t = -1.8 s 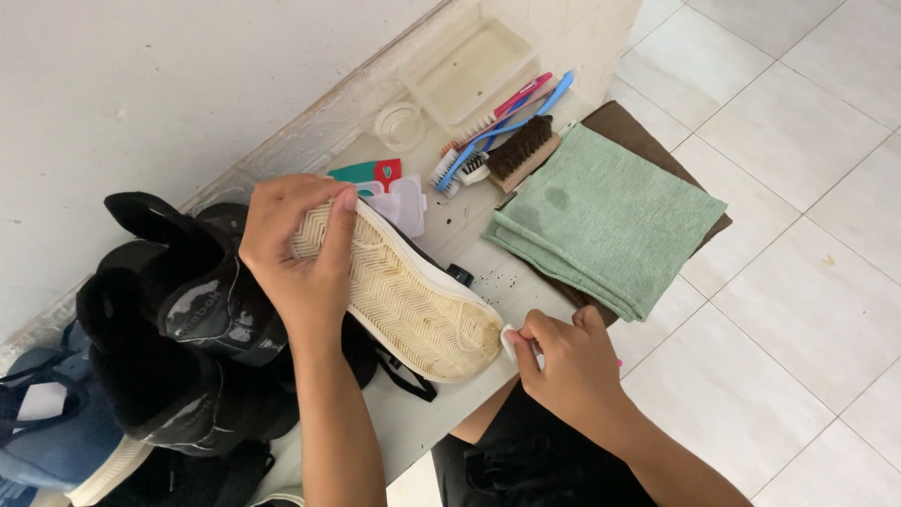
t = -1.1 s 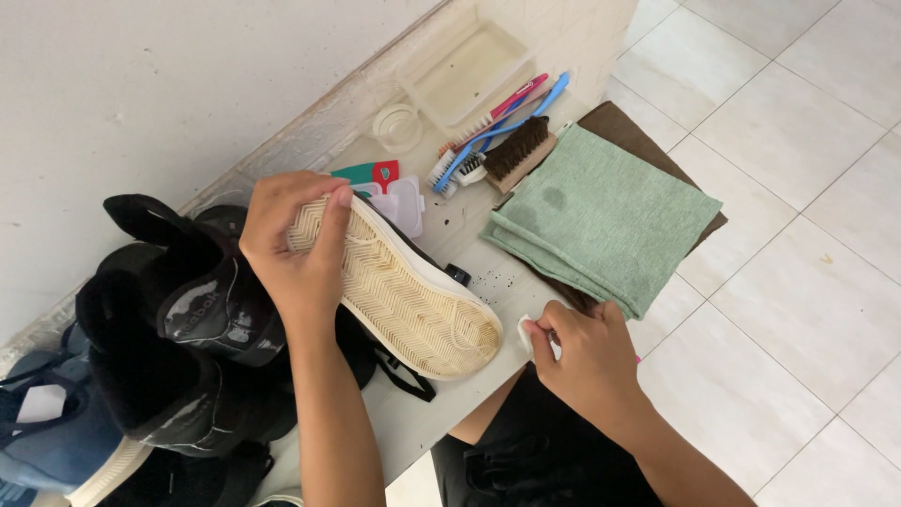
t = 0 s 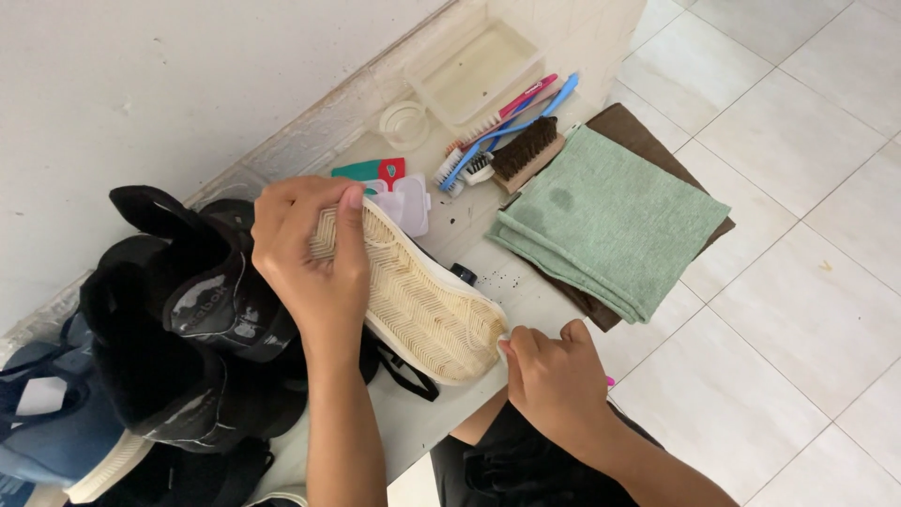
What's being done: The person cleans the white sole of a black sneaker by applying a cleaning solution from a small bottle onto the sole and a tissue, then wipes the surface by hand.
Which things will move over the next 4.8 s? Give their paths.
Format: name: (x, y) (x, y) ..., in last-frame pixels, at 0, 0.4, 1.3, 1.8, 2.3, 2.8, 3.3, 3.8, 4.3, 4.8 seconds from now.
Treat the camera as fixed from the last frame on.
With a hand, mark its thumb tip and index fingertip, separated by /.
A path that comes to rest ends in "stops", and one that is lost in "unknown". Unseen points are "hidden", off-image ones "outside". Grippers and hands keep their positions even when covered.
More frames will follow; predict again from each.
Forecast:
black Nike sneaker with white sole: (411, 300) (411, 301) (401, 306) (380, 338) (396, 355) (419, 360) (420, 360) (417, 368) (393, 362) (350, 319)
white tissue: (504, 346) (505, 351) (582, 219) (588, 217) stops
pink-handled metal pick: (572, 369) (573, 363) (651, 262) (658, 279) (619, 273) (584, 269) hidden hidden hidden (579, 261)
left hand: (351, 183)/(360, 192) (352, 184)/(359, 194) (293, 200)/(304, 155) (204, 290)/(314, 186) (274, 272)/(365, 227) (332, 270)/(375, 221) (359, 271)/(380, 219) (377, 280)/(400, 252) (338, 297)/(371, 296) (329, 358)/(362, 360)
right hand: (512, 340)/(524, 360) (514, 333)/(529, 355) (583, 228)/(610, 236) (600, 211)/(611, 209) (570, 259)/(558, 258) (577, 248)/(552, 240) (580, 273)/(582, 276) (614, 248)/(606, 245) (470, 204)/(467, 201) (441, 333)/(421, 301)

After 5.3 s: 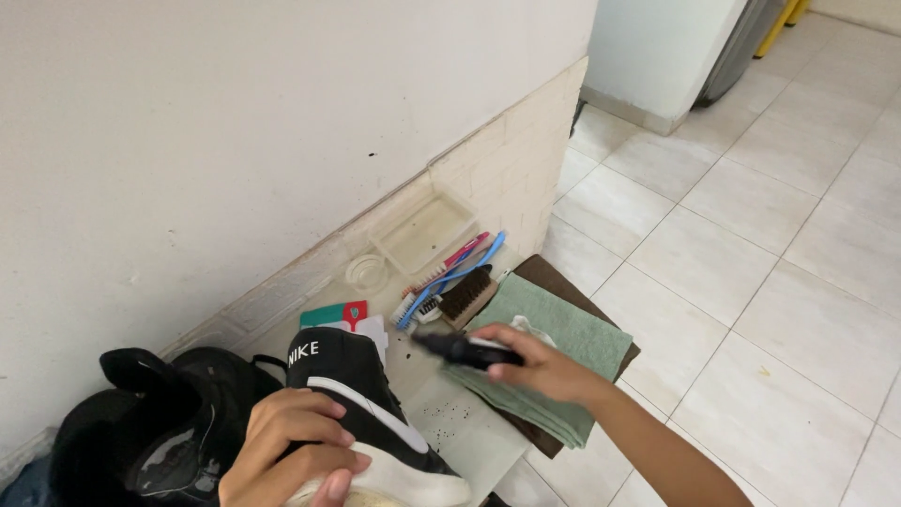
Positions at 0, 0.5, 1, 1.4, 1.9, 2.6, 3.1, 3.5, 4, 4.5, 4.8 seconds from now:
black Nike sneaker with white sole: (359, 430) (358, 419) (355, 422) (356, 413) (335, 428) (330, 432) (327, 436) (327, 436) (343, 427) (383, 420) (366, 425)
small spray bottle with black cap: (472, 352) (597, 379) (575, 365) (620, 401) (667, 435) (628, 412) (628, 414) (630, 419) (642, 407) (433, 356) (411, 368)
left hand: (342, 460)/(366, 466) (335, 440)/(357, 447) (340, 437)/(365, 447) (337, 444)/(359, 442) (314, 467)/(337, 466) (304, 482)/(327, 476) (284, 482)/(307, 467) (298, 492)/(320, 479) (320, 469)/(341, 463) (384, 436)/(403, 437) (368, 436)/(387, 439)
right hand: (487, 371)/(467, 345) (583, 365)/(541, 346) (545, 360)/(531, 361) (593, 398)/(580, 353) (657, 405)/(615, 372) (620, 435)/(620, 390) (620, 433)/(620, 391) (616, 435)/(625, 397) (623, 424)/(639, 378) (425, 376)/(420, 348) (406, 401)/(404, 327)

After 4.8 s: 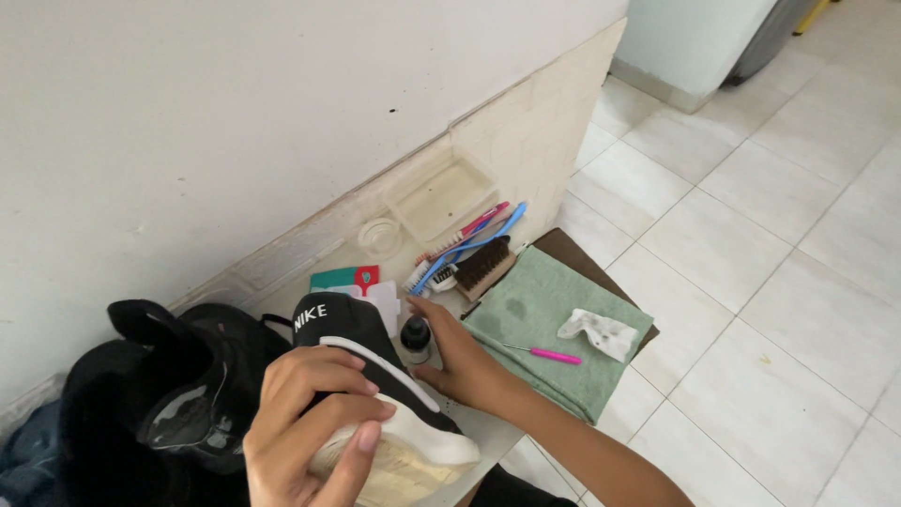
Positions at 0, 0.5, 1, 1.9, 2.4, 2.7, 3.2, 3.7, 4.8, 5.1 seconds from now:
black Nike sneaker with white sole: (370, 404) (372, 396) (376, 395) (376, 424) (385, 452) (364, 455) (369, 457) (368, 456) (356, 457) (354, 457)
white tissue: (598, 332) (598, 332) (598, 332) (542, 359) (444, 459) (438, 428) (432, 426) (428, 444) outside outside
pink-handled metal pick: (546, 353) (547, 365) (565, 368) (627, 380) hidden hidden hidden hidden hidden hidden
left hand: (373, 417)/(392, 419) (370, 419)/(391, 417) (376, 423)/(390, 412) (408, 421)/(416, 393) (453, 428)/(430, 427) (435, 408)/(410, 417) (428, 403)/(410, 417) (420, 399)/(416, 412) (417, 406)/(414, 398) (408, 403)/(412, 404)
right hand: (411, 372)/(411, 298) (516, 359)/(523, 358) (520, 353)/(533, 359) (559, 357)/(567, 367) (499, 360)/(454, 328) (468, 436)/(483, 381) (464, 399)/(509, 423) (462, 402)/(425, 391) (475, 455)/(457, 436) (478, 457)/(448, 435)

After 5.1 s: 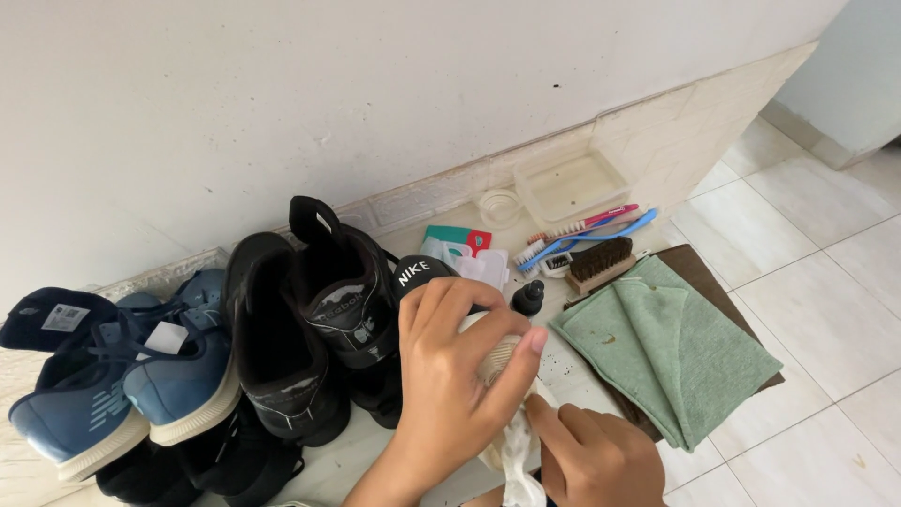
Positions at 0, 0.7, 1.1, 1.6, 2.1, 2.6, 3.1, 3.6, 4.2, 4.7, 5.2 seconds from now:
black Nike sneaker with white sole: (472, 366) (472, 366) (472, 366) (471, 371) (478, 370) (478, 368) (478, 364) (481, 366) (482, 367) (491, 365) (498, 368)
white tissue: (520, 455) (522, 455) (531, 456) (540, 457) (532, 460) (546, 460) (534, 464) (537, 461) (546, 461) (540, 461) (539, 466)
left hand: (538, 331)/(531, 338) (531, 321)/(522, 343) (535, 319)/(526, 345) (537, 320)/(531, 340) (538, 318)/(531, 346) (538, 320)/(528, 350) (541, 318)/(533, 343) stops
right hand: (553, 420)/(529, 391) (574, 432)/(541, 406) (559, 436)/(547, 397) (550, 445)/(551, 402) (566, 430)/(546, 405) (582, 436)/(567, 408) (582, 433)/(542, 403) (575, 439)/(549, 410) (582, 438)/(563, 410) (519, 496)/(542, 411) (581, 449)/(555, 419)

